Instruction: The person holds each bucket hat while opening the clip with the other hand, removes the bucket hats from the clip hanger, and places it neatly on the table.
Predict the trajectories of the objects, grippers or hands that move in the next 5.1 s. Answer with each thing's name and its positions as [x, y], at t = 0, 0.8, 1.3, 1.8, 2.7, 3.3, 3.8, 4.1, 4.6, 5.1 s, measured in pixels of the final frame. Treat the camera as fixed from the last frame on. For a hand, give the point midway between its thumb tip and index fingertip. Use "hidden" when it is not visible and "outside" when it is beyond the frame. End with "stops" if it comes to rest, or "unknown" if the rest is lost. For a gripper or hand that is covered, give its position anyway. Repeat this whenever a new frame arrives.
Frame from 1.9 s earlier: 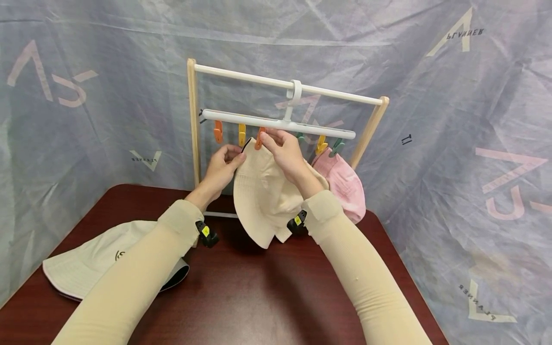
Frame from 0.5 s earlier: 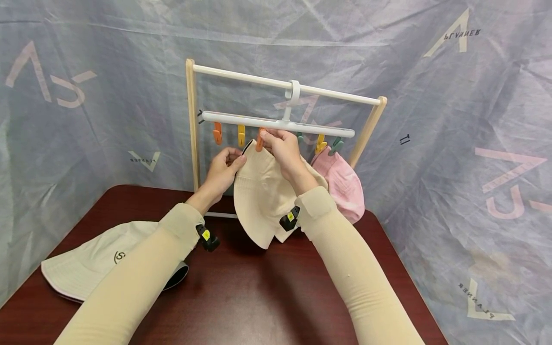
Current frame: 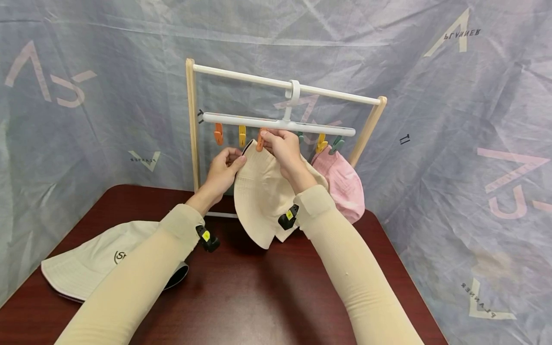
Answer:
left hand: [245, 155] [241, 159] [238, 163] [234, 167] [231, 171] stops

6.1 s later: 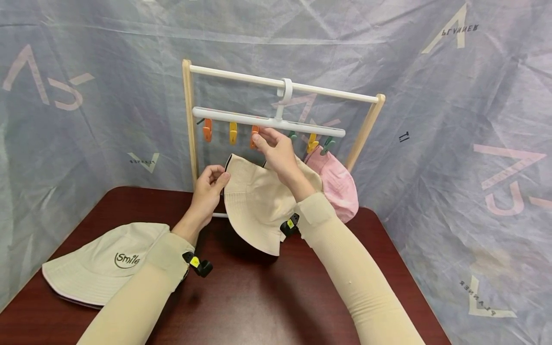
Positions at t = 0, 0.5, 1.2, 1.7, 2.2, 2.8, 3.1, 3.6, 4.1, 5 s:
plain beige bucket hat: [260, 203] [261, 204] [261, 205] [260, 207] [257, 209] [251, 212] [248, 213] [245, 214] [242, 216] [238, 218]
left hand: [227, 172] [226, 173] [225, 174] [223, 176] [219, 179] [212, 182] [208, 184] [204, 187] [199, 188] [191, 194]
right hand: [255, 132] [262, 137] [290, 161] [304, 180] [306, 194] [296, 209] [291, 214] [284, 220] stops

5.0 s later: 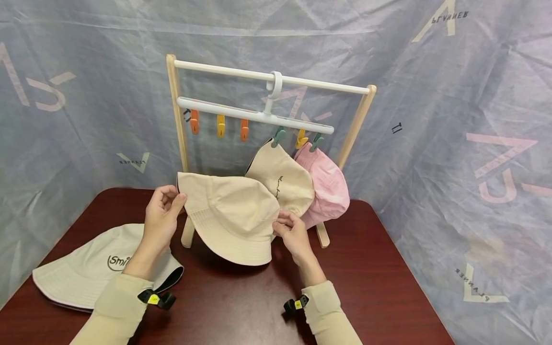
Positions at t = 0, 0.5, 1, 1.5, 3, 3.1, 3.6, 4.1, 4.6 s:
plain beige bucket hat: [231, 217] [227, 220] [223, 223] [218, 227] [212, 240] [212, 241] [212, 246] stops
left hand: [181, 193] [176, 200] [169, 207] [161, 217] [151, 248] [151, 250] [154, 256] [157, 259] [158, 260]
right hand: [274, 219] [273, 218] [268, 220] [263, 219] [253, 218] [252, 219] [250, 221] stops

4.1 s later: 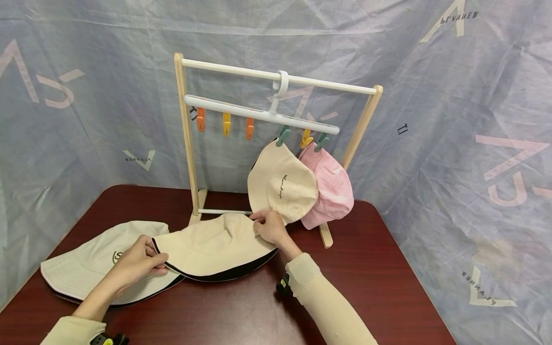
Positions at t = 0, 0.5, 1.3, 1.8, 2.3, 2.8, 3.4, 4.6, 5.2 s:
left hand: [161, 255] [163, 257] [167, 250] [167, 250] [167, 248] [175, 235] [185, 219] [223, 181] [246, 162]
right hand: [254, 221] [254, 222] [251, 228] [249, 230] [253, 232] [263, 223] [277, 208] [301, 171] [307, 160]

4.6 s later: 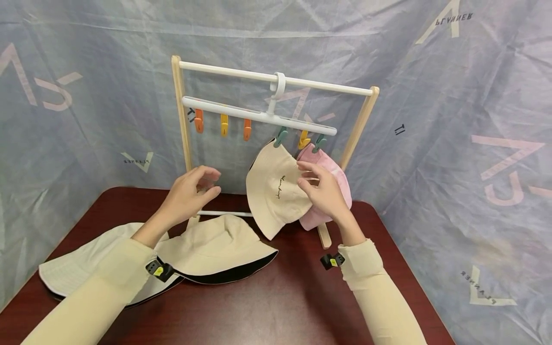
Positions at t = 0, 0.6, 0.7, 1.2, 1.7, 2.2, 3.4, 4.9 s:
left hand: [220, 182] [244, 164] [246, 163] [254, 156] [259, 155] stops
right hand: [298, 172] [304, 161] [305, 160] [304, 158] [304, 158] [304, 160] [292, 150] [286, 132]

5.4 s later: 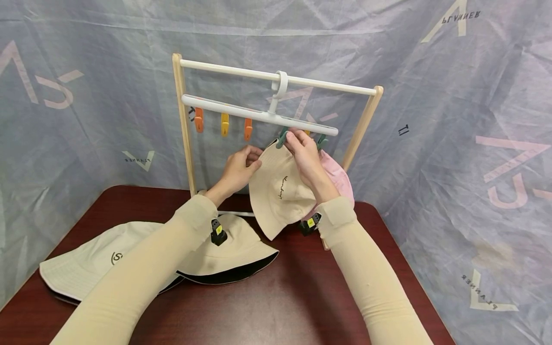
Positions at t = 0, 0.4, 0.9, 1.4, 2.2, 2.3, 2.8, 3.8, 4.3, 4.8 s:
beige bucket hat with black script: [282, 189] [282, 189] [282, 191] [281, 193] [279, 194] [279, 194] [278, 195] [274, 196] stops

